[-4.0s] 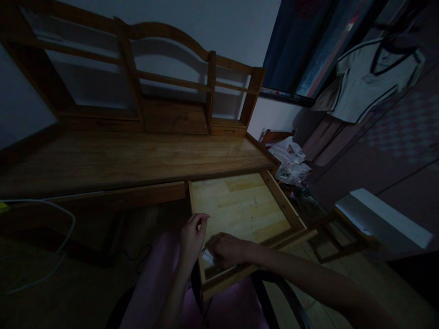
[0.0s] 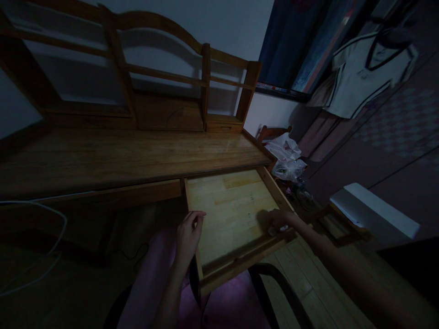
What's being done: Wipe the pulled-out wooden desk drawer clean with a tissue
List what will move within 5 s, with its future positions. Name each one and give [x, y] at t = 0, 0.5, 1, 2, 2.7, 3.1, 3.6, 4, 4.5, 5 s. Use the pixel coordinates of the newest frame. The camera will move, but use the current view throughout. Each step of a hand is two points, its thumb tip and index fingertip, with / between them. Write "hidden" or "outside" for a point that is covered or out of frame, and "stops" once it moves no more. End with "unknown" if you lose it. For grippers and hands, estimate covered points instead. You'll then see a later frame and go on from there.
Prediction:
white tissue: [283, 228] [253, 241] [235, 253] [225, 248] [253, 194] [253, 194] [252, 190] [251, 191] [245, 195] [242, 198]
right hand: [277, 230]/[273, 227] [259, 242]/[255, 240] [241, 256]/[235, 255] [233, 242]/[229, 245] [259, 203]/[255, 196] [253, 203]/[252, 191] [258, 198]/[254, 192] [255, 199]/[250, 193] [251, 202]/[245, 200] [247, 205]/[241, 203]

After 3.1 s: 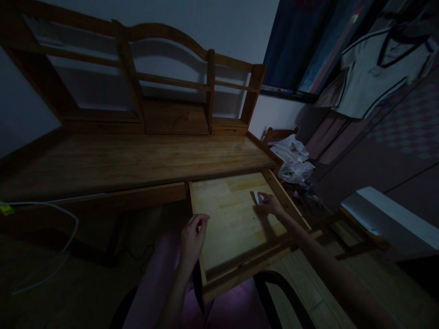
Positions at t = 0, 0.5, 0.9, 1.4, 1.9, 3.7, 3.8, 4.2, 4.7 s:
white tissue: [259, 197] [257, 194] [256, 194] [250, 198] [247, 201] [251, 198] stops
right hand: [259, 207]/[257, 194] [263, 202]/[259, 196] [261, 203]/[255, 197] [256, 206]/[249, 203] [252, 209]/[246, 207] [256, 208]/[251, 201] [255, 208]/[251, 202] [254, 208]/[250, 198] [249, 209]/[246, 195]

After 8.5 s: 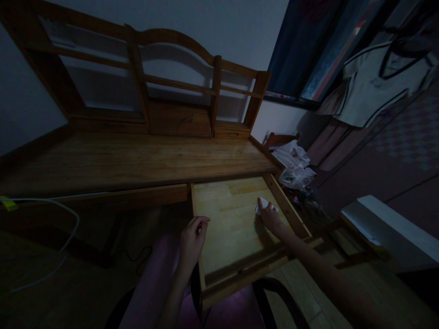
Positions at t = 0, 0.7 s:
white tissue: [263, 205] [263, 216]
right hand: [266, 212]/[261, 197] [264, 229]/[254, 213]

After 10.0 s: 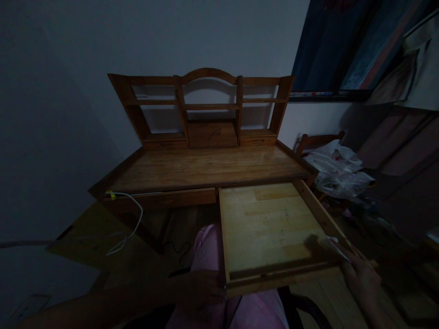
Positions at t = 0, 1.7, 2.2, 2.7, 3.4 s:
left hand: [211, 317]/[225, 304] [190, 219]/[195, 214] [203, 270]/[217, 260] [209, 318]/[212, 305] [214, 318]/[214, 307]

